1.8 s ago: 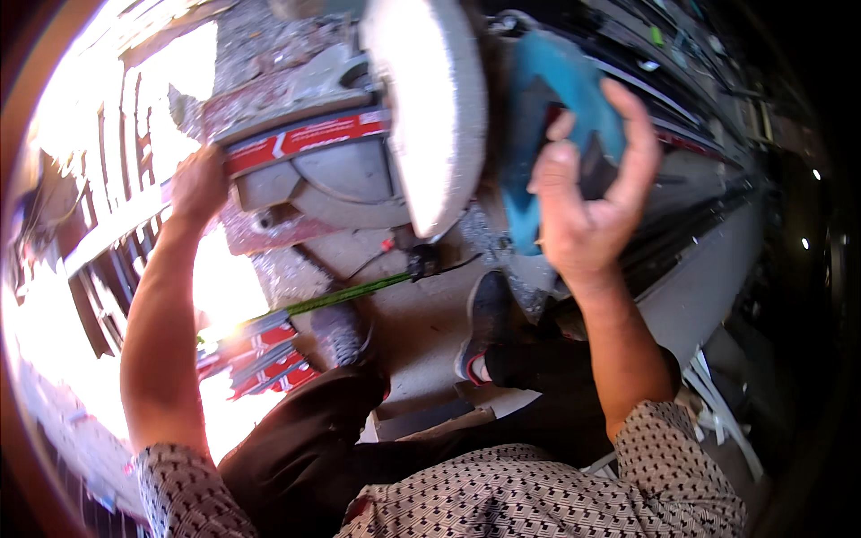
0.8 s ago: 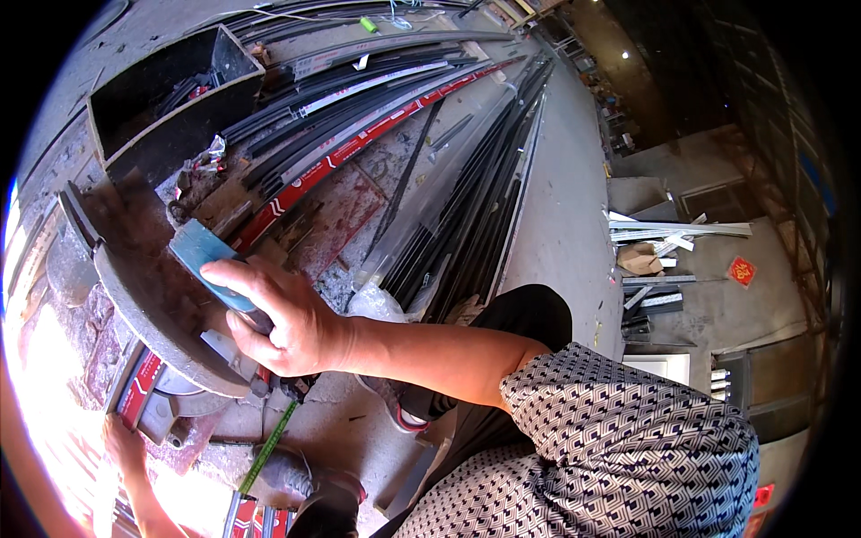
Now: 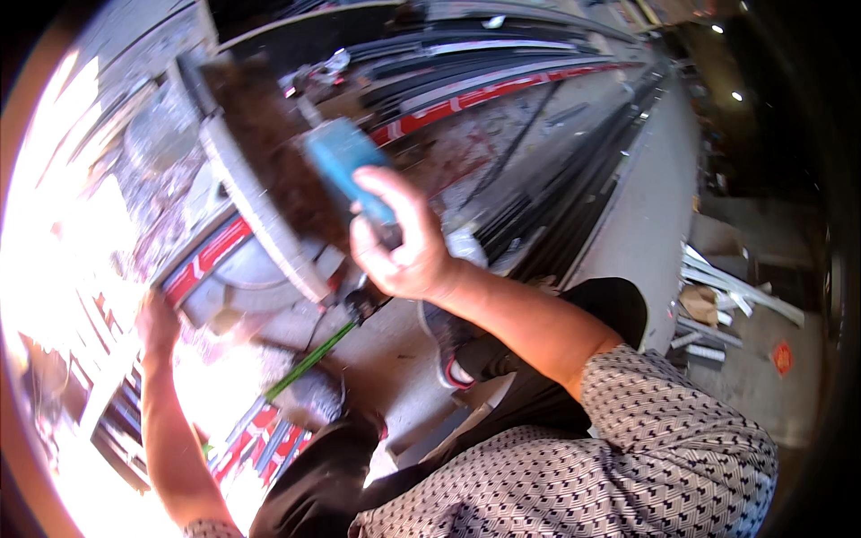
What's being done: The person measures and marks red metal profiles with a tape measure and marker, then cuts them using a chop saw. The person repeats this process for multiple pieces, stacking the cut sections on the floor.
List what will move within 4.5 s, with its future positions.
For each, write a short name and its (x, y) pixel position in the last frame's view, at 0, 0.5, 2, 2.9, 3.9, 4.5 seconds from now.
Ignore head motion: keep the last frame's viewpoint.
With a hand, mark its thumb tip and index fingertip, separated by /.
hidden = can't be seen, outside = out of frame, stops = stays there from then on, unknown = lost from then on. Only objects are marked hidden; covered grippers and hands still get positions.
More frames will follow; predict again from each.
chop saw with teal handle: (282, 195) (270, 231) hidden (236, 12) (171, 130) (171, 130)
long red metal profile: (161, 299) (159, 306) (192, 471) (320, 503) (346, 499) (334, 510)
left hand: (162, 302)/(161, 293) (172, 297)/(165, 290) (191, 457)/(185, 453) (329, 506)/(325, 501) (346, 493)/(342, 490) (330, 501)/(326, 499)
right hand: (358, 226)/(364, 177) (375, 217)/(387, 171) unknown

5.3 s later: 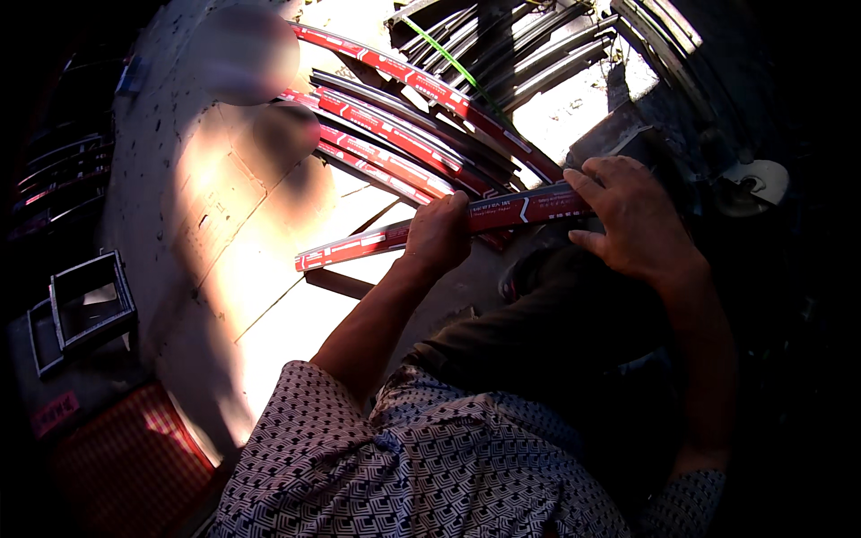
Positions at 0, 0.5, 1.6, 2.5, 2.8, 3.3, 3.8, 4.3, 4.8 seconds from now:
long red metal profile: (451, 222) (453, 211) (456, 206) (518, 76) (498, 69) (454, 102) (447, 110) (461, 88) (475, 47)
long red metal profile: (437, 91) (437, 91) (437, 91) (437, 91) (437, 91) (472, 87) (460, 85) (479, 59) (489, 32)
left hand: (472, 225)/(463, 213) (485, 221)/(475, 200) (487, 214)/(475, 193) (492, 161)/(480, 163) (493, 138)/(504, 156) (485, 131)/(519, 142) (499, 138)/(508, 148) (528, 130)/(530, 135) (528, 87)/(526, 92)
right hand: (583, 227)/(580, 173) (596, 219)/(598, 189) (598, 211)/(600, 185) (639, 171)/(656, 146) (605, 184)/(622, 169) (558, 204)/(576, 182) (545, 217)/(562, 195) (559, 210)/(579, 190) (558, 169)/(576, 153)

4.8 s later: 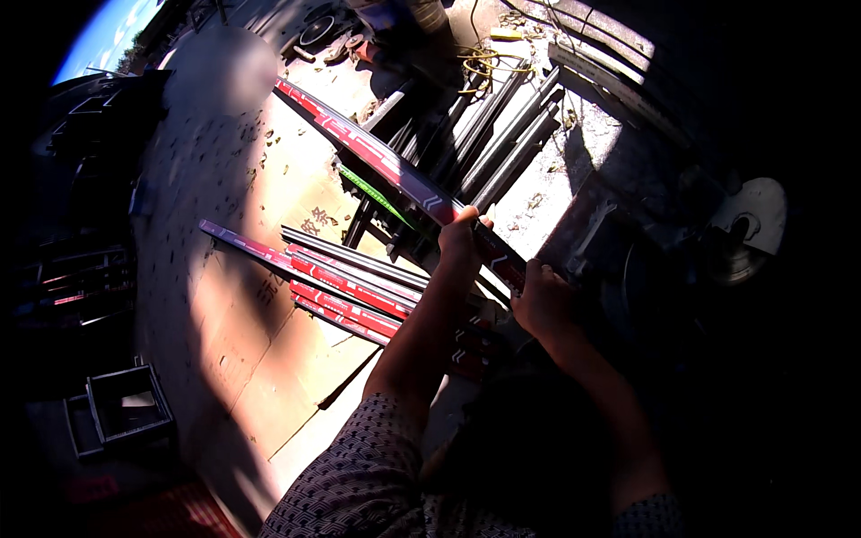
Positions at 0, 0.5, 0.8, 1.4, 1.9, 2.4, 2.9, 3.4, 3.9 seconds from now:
long red metal profile: (410, 182) (421, 184) (421, 178) (453, 161) (483, 118) (487, 115) (486, 119) (488, 120) (570, 157)
long red metal profile: (401, 183) (410, 185) (411, 179) (444, 159) (466, 115) (471, 105) (471, 103) (473, 104) (513, 181)
left hand: (474, 209)/(476, 213) (475, 203)/(481, 210) (482, 200)/(490, 209) (491, 173)/(492, 179) (510, 115)/(514, 121) (523, 117)/(528, 124) (526, 121)/(529, 130) (519, 130)/(520, 142) (460, 338)/(451, 318)
right hand: (518, 295)/(534, 272) (517, 285)/(537, 274) (511, 274)/(535, 263) (537, 254)/(553, 221) (570, 351)/(580, 327) (561, 386)/(568, 371) (559, 399)/(565, 386) (559, 398)/(564, 386) (557, 409)/(558, 397)

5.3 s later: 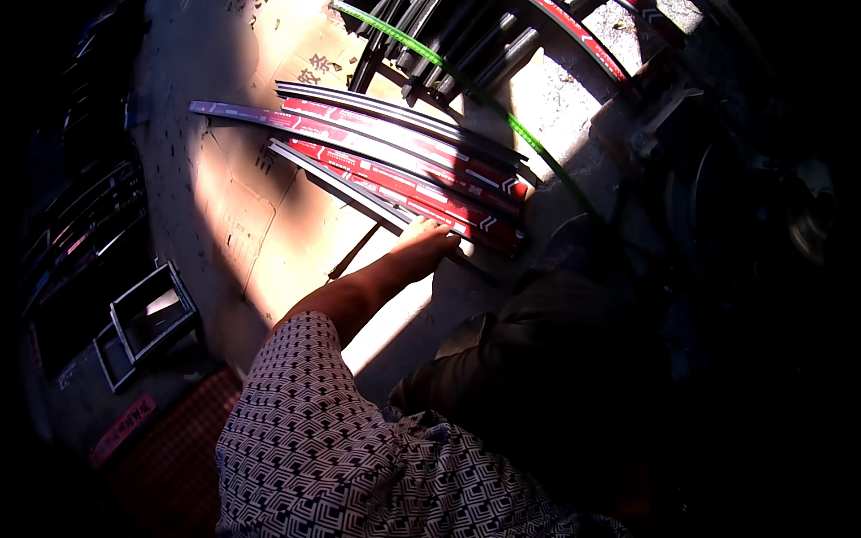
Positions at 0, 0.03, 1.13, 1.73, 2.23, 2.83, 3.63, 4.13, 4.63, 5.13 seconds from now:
left hand: (446, 249)/(451, 249) (442, 252)/(446, 253) (429, 182)/(426, 191) (419, 190)/(416, 196) (419, 201)/(417, 202) (412, 188)/(424, 205) (417, 197)/(412, 210) (415, 190)/(415, 200) (406, 192)/(410, 191) (386, 205)/(392, 207)

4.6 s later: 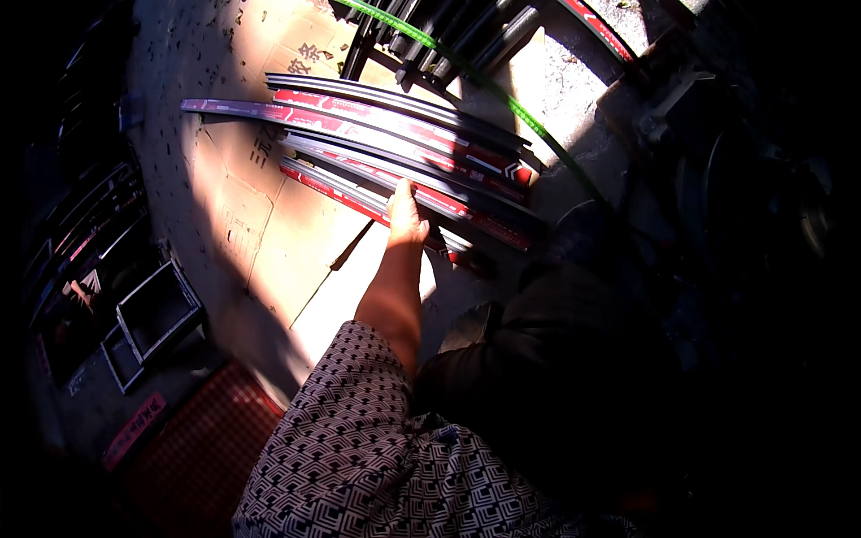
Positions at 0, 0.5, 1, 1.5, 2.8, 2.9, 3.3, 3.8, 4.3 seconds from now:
short red metal profile: (373, 210) (373, 210) (373, 217) (371, 228) (381, 237) stops
short red metal profile: (409, 183) (412, 185) (412, 185) (412, 185) (408, 195) (409, 195) (417, 199) stops
short red and black metal profiles: (404, 112) (404, 112) (404, 112) (404, 112) (404, 112) (404, 112) (404, 112) (411, 117) (415, 129)
left hand: (406, 178)/(411, 178) (386, 192)/(393, 194) (375, 205)/(383, 213) (366, 216)/(381, 220) (419, 180)/(390, 202) (417, 180)/(384, 201) (464, 152)/(454, 105) (447, 128)/(457, 102) (456, 150)/(461, 132)

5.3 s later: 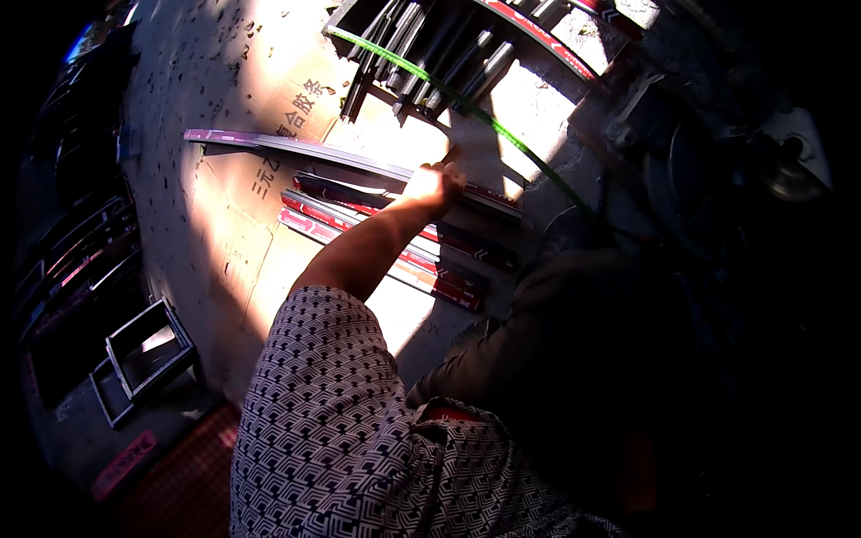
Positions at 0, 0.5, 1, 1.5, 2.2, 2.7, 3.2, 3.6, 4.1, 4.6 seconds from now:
full-length red metal profile stock: hidden hidden hidden (737, 230) (748, 280) (748, 279) (742, 283) (725, 229) (661, 152) (624, 136)
short red and black metal profiles: (410, 182) (398, 220) (356, 220) (351, 200) stops
left hand: (450, 188)/(452, 185) (436, 237)/(431, 225) (443, 238)/(437, 227) (461, 180)/(452, 172) (612, 193)/(608, 187) (611, 191)/(604, 187) (654, 180)/(641, 183) (660, 146)/(653, 164) (605, 96)/(615, 111) (543, 60)/(550, 66)
right hand: (592, 319)/(597, 307) (581, 350)/(591, 340) (578, 320)/(579, 313) (657, 292)/(654, 290) (750, 280)/(740, 279) (754, 281)/(748, 282) (749, 289)/(746, 287) (735, 255)/(727, 248) (675, 163)/(668, 158) (623, 197)/(619, 197)

